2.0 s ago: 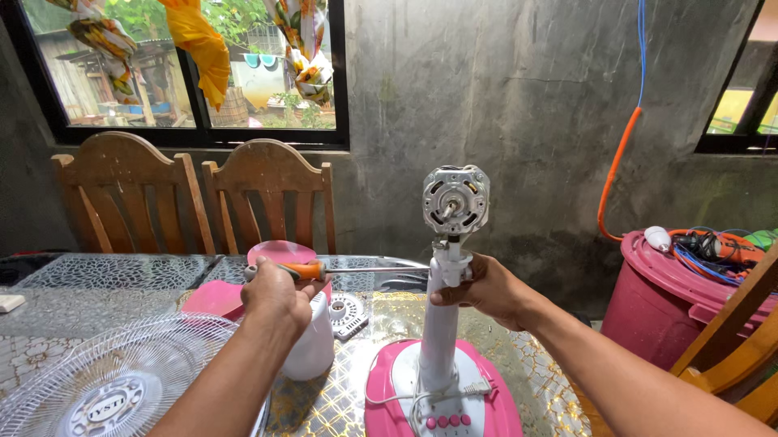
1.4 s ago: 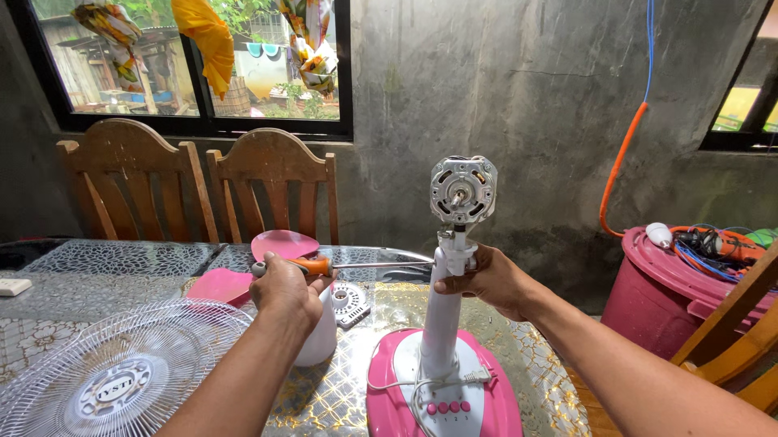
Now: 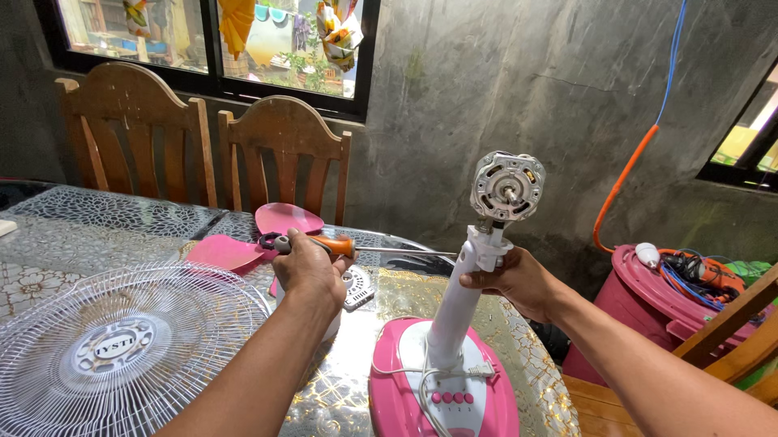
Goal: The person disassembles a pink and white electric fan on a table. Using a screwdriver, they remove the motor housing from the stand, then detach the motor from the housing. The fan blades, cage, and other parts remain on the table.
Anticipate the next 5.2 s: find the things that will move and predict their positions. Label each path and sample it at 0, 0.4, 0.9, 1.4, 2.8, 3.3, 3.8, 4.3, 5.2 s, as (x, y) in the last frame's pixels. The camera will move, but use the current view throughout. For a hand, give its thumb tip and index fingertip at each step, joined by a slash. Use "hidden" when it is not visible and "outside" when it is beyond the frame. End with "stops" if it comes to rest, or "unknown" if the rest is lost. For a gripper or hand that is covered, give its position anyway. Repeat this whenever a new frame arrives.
orange-handled screwdriver: (343, 246) (339, 247) (335, 246) (328, 257) (316, 292) (338, 302) (344, 353) (346, 376) (365, 376)
small white fan tilt knob: hidden hidden hidden hidden (502, 250) (495, 260) (490, 257) (490, 270) (487, 264)
left hand: (288, 232)/(309, 242) (289, 231)/(314, 243) (288, 230)/(311, 242) (278, 237)/(287, 254) (266, 261)/(272, 277) (314, 258)/(308, 268) (364, 312)/(349, 308) (381, 342)/(367, 335) (429, 295)/(409, 264)
right hand: (468, 278)/(463, 264) (467, 278)/(462, 262) (463, 280)/(460, 264) (492, 257)/(484, 264) (502, 264)/(489, 249) (497, 260)/(497, 271) (490, 247)/(500, 259) (487, 243)/(488, 256) (490, 251)/(486, 262)

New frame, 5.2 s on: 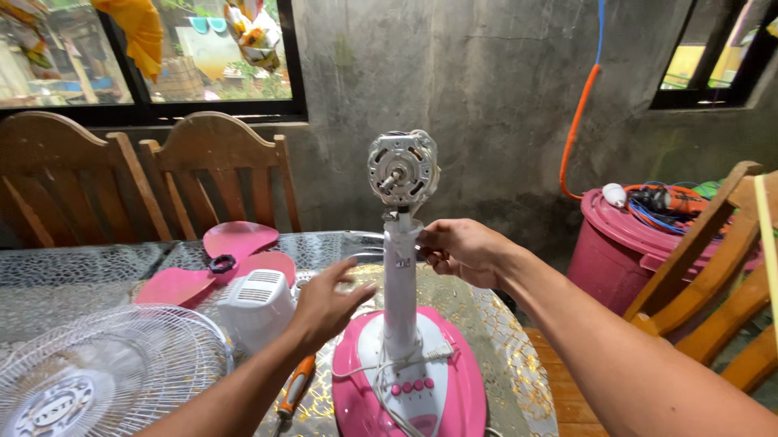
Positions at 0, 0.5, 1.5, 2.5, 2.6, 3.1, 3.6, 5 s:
left hand: (370, 290)/(350, 262) (422, 254)/(414, 217) (422, 254)/(412, 215) (422, 256)/(412, 224) stops
right hand: (421, 234)/(420, 245) (438, 237)/(432, 239) (419, 249)/(415, 229) (437, 209)/(425, 253) (424, 222)/(433, 252) (421, 242)/(414, 234) (423, 231)/(427, 237) (423, 250)/(421, 243)

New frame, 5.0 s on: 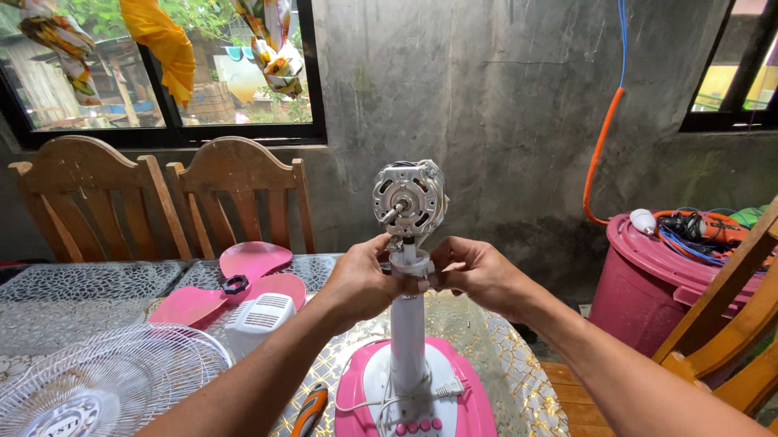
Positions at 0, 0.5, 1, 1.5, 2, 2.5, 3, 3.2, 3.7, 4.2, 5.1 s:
right hand: (427, 278)/(426, 271) (427, 254)/(428, 268) (431, 246)/(423, 269) (426, 279)/(429, 271) (430, 258)/(430, 267) (435, 264)/(431, 256) (432, 263)/(427, 262) (429, 244)/(427, 271) (430, 265)/(428, 261) (427, 259)/(433, 263) (432, 266)/(428, 260)

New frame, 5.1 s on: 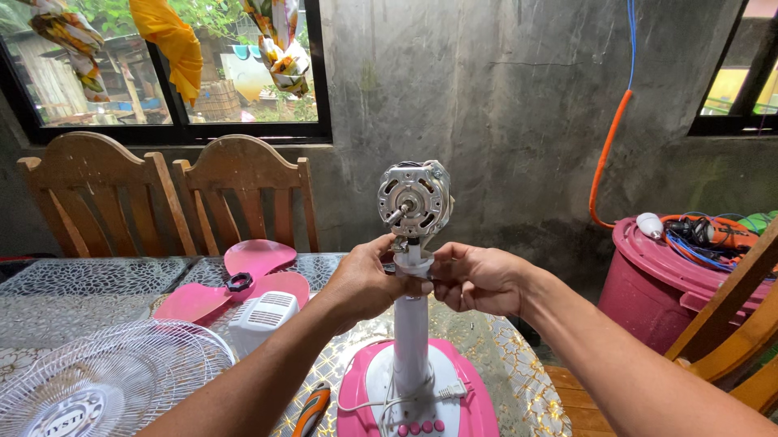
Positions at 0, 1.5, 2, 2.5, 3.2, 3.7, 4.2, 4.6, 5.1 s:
left hand: (429, 290)/(423, 252) (391, 214)/(423, 166) (397, 214)/(425, 163) (391, 246)/(399, 248) (404, 251)/(393, 254) (410, 255)/(404, 262) stops
right hand: (437, 268)/(432, 262) (428, 258)/(438, 272) (437, 279)/(430, 262) (427, 244)/(436, 284) (438, 246)/(438, 269) (434, 273)/(427, 268) (442, 253)/(439, 269) (431, 248)/(430, 274) (439, 237)/(442, 273)

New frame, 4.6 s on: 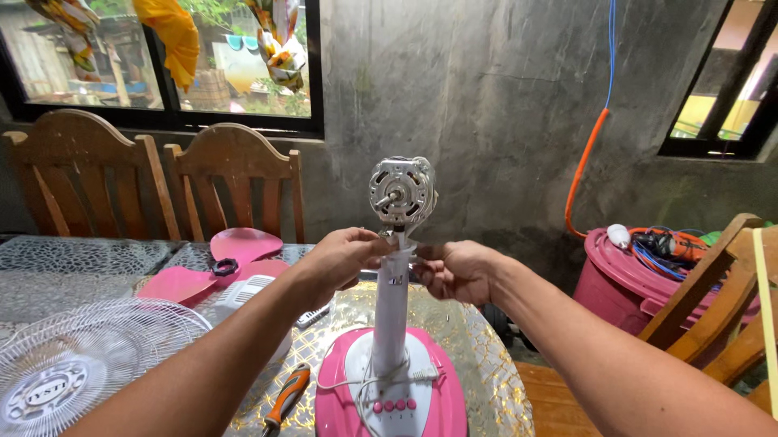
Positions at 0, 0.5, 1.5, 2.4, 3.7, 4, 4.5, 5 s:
left hand: (394, 239)/(389, 247) (393, 240)/(387, 245) (396, 246)/(387, 255) (406, 274)/(381, 265) (416, 278)/(382, 273) stops
right hand: (413, 240)/(411, 263) (421, 230)/(422, 263) (417, 255)/(411, 257) (436, 231)/(423, 262) (414, 260)/(408, 269) (417, 265)/(415, 257) (416, 262)/(416, 255) (410, 240)/(409, 265)

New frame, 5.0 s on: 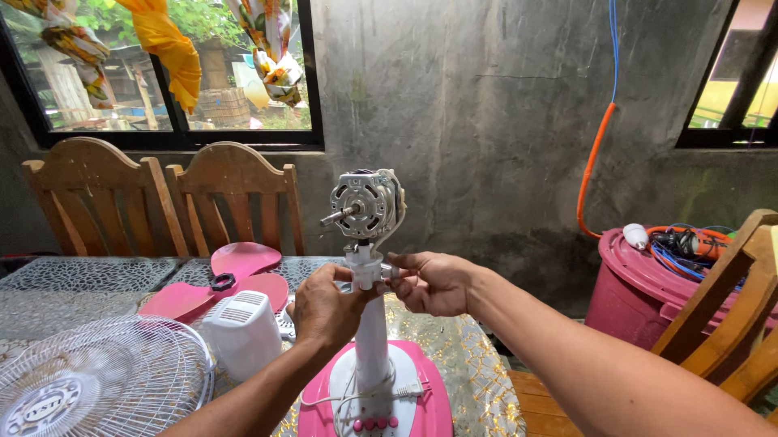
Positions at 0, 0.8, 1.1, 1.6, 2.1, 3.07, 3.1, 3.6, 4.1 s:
right hand: (387, 251)/(386, 277) (392, 276)/(392, 267) (393, 244)/(392, 278) (411, 248)/(408, 271) (397, 273)/(391, 271) (392, 259)/(388, 271) (395, 262)/(389, 267) (390, 262)/(395, 274) (392, 257)/(387, 271)

